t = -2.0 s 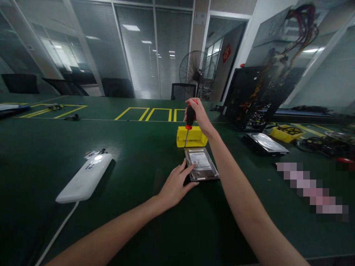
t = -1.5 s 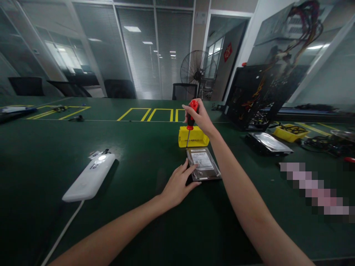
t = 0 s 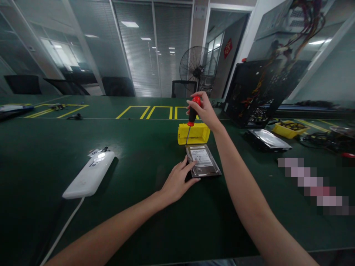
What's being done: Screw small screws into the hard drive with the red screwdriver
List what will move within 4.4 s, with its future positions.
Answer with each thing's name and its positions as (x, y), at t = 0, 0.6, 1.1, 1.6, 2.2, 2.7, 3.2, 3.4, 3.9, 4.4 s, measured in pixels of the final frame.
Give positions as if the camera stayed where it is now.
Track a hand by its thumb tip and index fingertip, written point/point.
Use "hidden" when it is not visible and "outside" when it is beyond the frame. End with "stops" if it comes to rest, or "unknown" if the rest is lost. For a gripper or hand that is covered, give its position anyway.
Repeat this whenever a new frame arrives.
right hand: (190, 102)/(191, 97) (192, 99)/(188, 98) (193, 98)/(191, 102) (191, 97)/(190, 101) (188, 102)/(192, 103) (185, 102)/(188, 102) (184, 102)/(186, 102) (183, 103)/(187, 100) (185, 100)/(186, 101) (187, 100)/(186, 101)

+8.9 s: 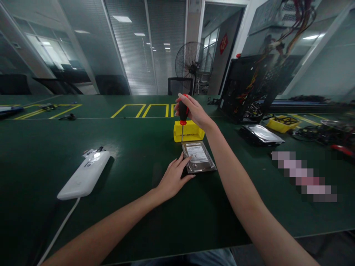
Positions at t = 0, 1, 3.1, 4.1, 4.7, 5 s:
left hand: (193, 176)/(191, 156) (192, 178)/(190, 157) (97, 94)/(93, 93) (187, 146)/(182, 142) stops
right hand: (182, 95)/(177, 101) (180, 95)/(176, 100) (182, 96)/(180, 101) (183, 96)/(179, 95) (184, 96)/(181, 94) (180, 98)/(183, 95)

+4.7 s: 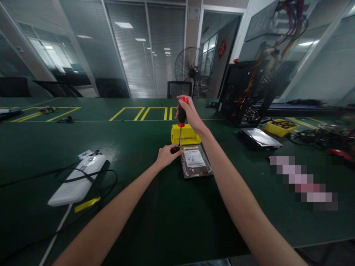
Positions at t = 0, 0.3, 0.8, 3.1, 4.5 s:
red and black screwdriver: (181, 121) (181, 120) (183, 120) (213, 147) (213, 147)
left hand: (184, 150)/(180, 147) (183, 150)/(180, 147) (183, 150)/(180, 146) (180, 146)/(180, 144) (183, 174)/(188, 162)
right hand: (180, 100)/(178, 98) (176, 103)/(179, 100) (175, 103)/(182, 99) (202, 133)/(202, 133) (203, 138)/(203, 136)

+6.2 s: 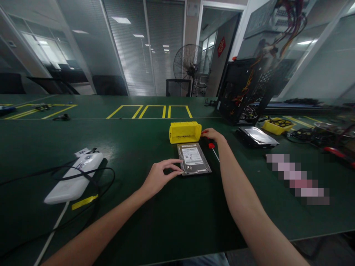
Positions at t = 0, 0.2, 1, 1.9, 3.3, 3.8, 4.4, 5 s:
left hand: (180, 171)/(182, 163) (171, 170)/(172, 165) (172, 170)/(173, 170) (179, 173)/(182, 171) (181, 175)/(181, 175) (183, 176)/(183, 170) stops

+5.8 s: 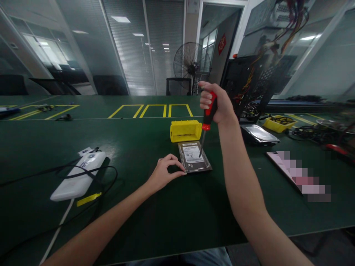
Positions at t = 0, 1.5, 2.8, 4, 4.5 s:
red and black screwdriver: (207, 120) (179, 138) (176, 140) (182, 143) (185, 144)
right hand: (203, 84)/(199, 85) (161, 104)/(161, 108) (157, 108)/(157, 111) (183, 136)/(179, 127) (189, 135)/(180, 130)

